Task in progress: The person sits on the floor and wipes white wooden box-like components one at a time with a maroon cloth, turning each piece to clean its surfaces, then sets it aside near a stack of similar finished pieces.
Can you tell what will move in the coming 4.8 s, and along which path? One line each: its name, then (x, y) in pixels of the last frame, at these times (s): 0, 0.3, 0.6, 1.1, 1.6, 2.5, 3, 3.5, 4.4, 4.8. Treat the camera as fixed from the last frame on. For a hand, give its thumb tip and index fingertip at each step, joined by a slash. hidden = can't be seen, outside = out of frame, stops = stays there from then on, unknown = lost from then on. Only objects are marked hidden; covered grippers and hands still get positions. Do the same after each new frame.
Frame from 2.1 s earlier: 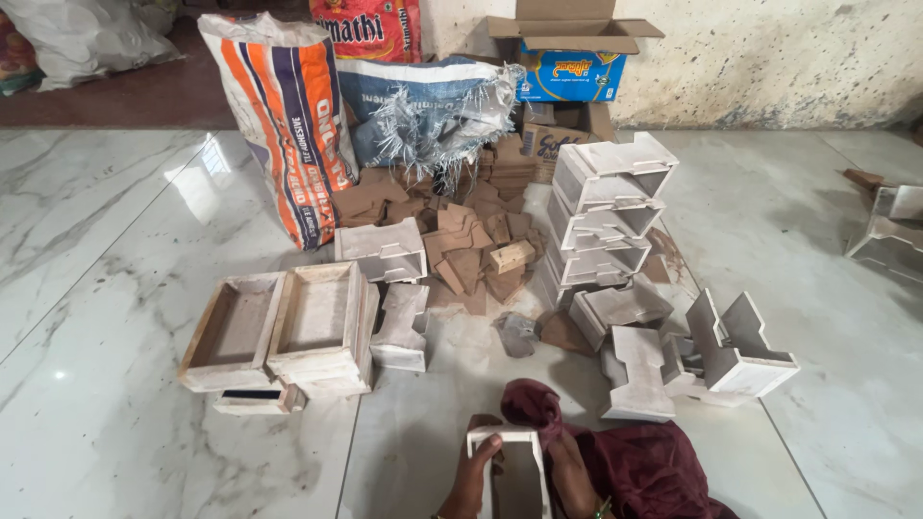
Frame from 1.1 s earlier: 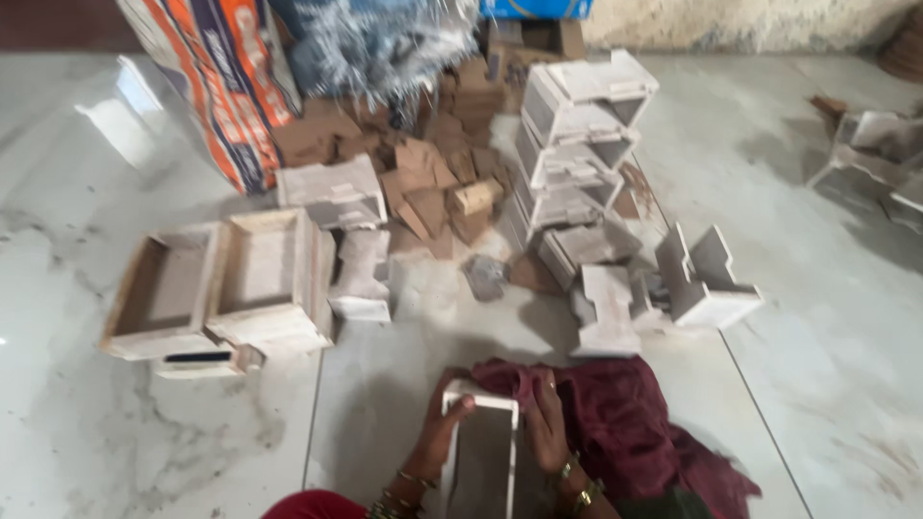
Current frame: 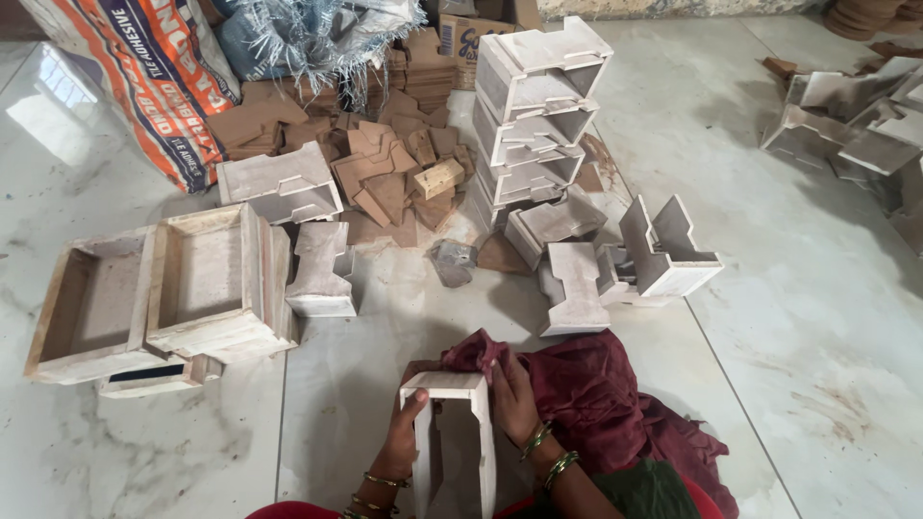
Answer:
white wooden notched box: (451, 440) (466, 410) (462, 405) (462, 400) (473, 400) (486, 424) (478, 424) (462, 423) (482, 423) (464, 427)
maroon cloth: (588, 401) (592, 401) (593, 400) (593, 397) (597, 396) (586, 387) (583, 382) stops
left hand: (425, 388)/(437, 369) (468, 423)/(424, 353) (478, 421)/(417, 354) (483, 432)/(419, 358) (494, 432)/(434, 361) (509, 447)/(462, 355) (503, 442)/(460, 355) (484, 443)/(439, 359) (492, 427)/(472, 369) (495, 441)/(448, 355)
right hand: (492, 362)/(484, 352) (496, 369)/(484, 342) (499, 383)/(472, 376) (494, 382)/(485, 377) (493, 377)/(480, 366) (486, 400)/(468, 385) (486, 398)/(472, 381) (475, 415)/(464, 400) (487, 382)/(472, 352) (482, 416)/(460, 389)

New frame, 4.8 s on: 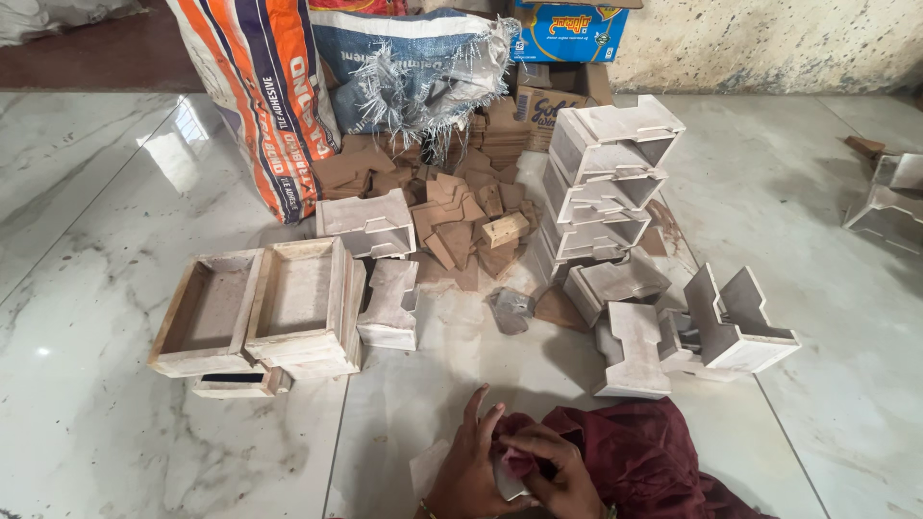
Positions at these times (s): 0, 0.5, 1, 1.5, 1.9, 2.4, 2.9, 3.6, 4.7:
white wooden notched box: (505, 482) (515, 488) (509, 484) (506, 459) (521, 460) (524, 456) (518, 463) (525, 463) (488, 419)
left hand: (535, 502)/(496, 403) (539, 510)/(505, 412) (517, 469)/(508, 410) (533, 497)/(492, 405) (539, 511)/(501, 411) (536, 510)/(502, 402) (537, 503)/(492, 406) (534, 491)/(504, 408) (515, 456)/(457, 384)
right hand: (524, 473)/(504, 440) (529, 475)/(514, 449) (525, 477)/(509, 451) (531, 456)/(517, 426) (540, 429)/(538, 402) (545, 437)/(546, 401) (537, 447)/(534, 403) (541, 433)/(544, 403) (539, 444)/(536, 433)

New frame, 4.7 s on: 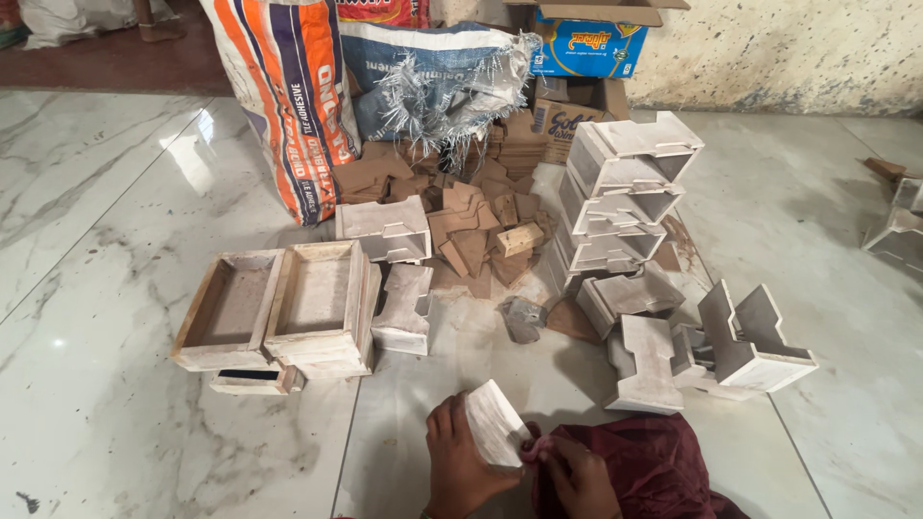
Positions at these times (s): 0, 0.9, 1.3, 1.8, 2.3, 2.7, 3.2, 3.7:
white wooden notched box: (496, 428) (528, 454) (527, 453) (530, 444) (530, 446) (522, 444) (529, 437) (543, 447)
maroon cloth: (643, 467) (649, 464) (652, 463) (665, 462) (657, 460) (654, 458) (667, 460) (672, 457)
left hand: (522, 467)/(467, 391) (540, 506)/(492, 408) (539, 505)/(498, 407) (541, 495)/(489, 400) (541, 502)/(494, 401) (535, 496)/(490, 397) (508, 468)/(476, 390) (518, 475)/(486, 395)
right hand: (546, 456)/(543, 445) (551, 430)/(545, 422) (553, 441)/(545, 430) (601, 444)/(594, 427) (574, 421)/(579, 405) (562, 431)/(563, 422) (599, 432)/(604, 414) (599, 417)/(591, 406)

